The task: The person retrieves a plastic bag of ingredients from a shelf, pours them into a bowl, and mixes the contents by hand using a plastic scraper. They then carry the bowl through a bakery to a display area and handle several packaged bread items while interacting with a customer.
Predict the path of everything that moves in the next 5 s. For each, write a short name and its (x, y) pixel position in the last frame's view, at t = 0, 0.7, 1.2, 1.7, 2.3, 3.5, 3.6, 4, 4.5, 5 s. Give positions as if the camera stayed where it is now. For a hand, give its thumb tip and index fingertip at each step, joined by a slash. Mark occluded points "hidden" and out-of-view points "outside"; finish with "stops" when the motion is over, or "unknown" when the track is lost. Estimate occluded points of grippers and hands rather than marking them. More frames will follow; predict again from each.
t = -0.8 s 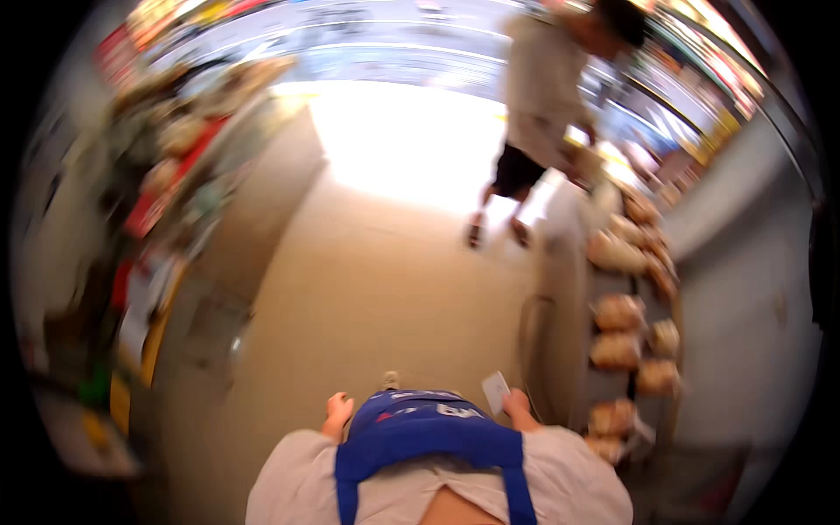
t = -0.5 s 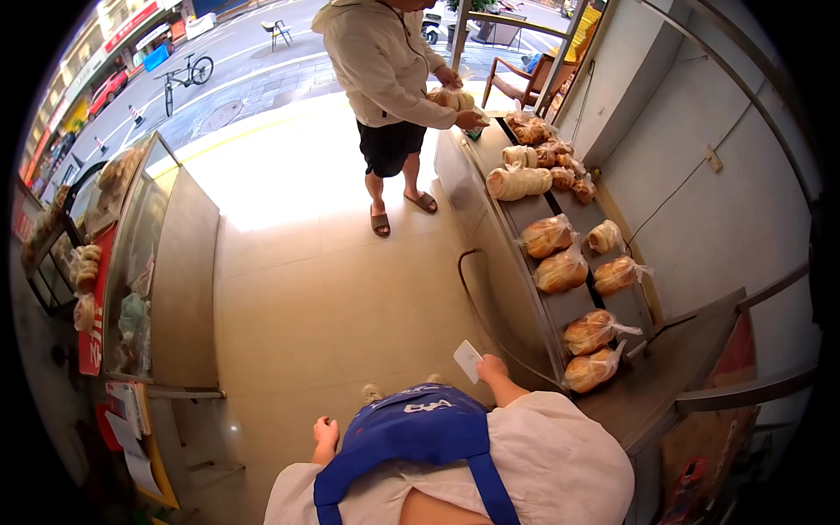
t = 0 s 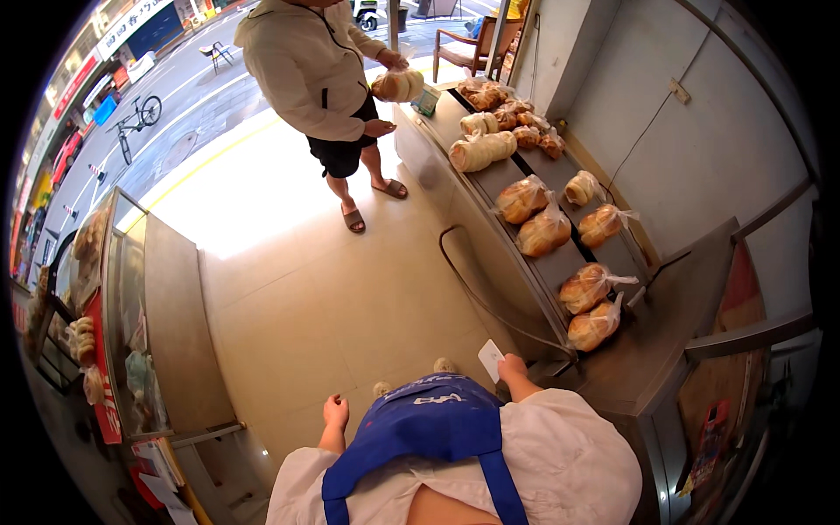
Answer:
white paper card: (492, 360) (482, 352) (489, 357) (491, 360) (373, 349) (305, 403) (284, 429) (218, 487) (133, 461) (148, 443)
plastic bag of white buns: (399, 87) (399, 87) (399, 87) (399, 87) (399, 87) (264, 347) (223, 400) (146, 480) (90, 439) (106, 436)
plastic bag of brown pastries: hidden hidden hidden hidden (412, 134) (279, 321) (251, 354) (154, 430) (109, 409) (106, 411)
left hand: (344, 401)/(337, 396) (344, 410)/(337, 406) (345, 406)/(338, 401) (344, 400)/(337, 395) (346, 317)/(349, 315) (225, 386)/(229, 362) (203, 415)/(215, 389) (153, 480)/(160, 464) (100, 448)/(101, 434) (119, 452)/(121, 442)
right hand: (500, 361)/(505, 362) (492, 354)/(496, 355) (498, 360)/(502, 361) (501, 361)/(505, 362) (370, 342)/(376, 342) (284, 292)/(279, 296) (259, 319)/(256, 320) (155, 412)/(150, 405) (108, 397)/(109, 398) (107, 405)/(103, 401)

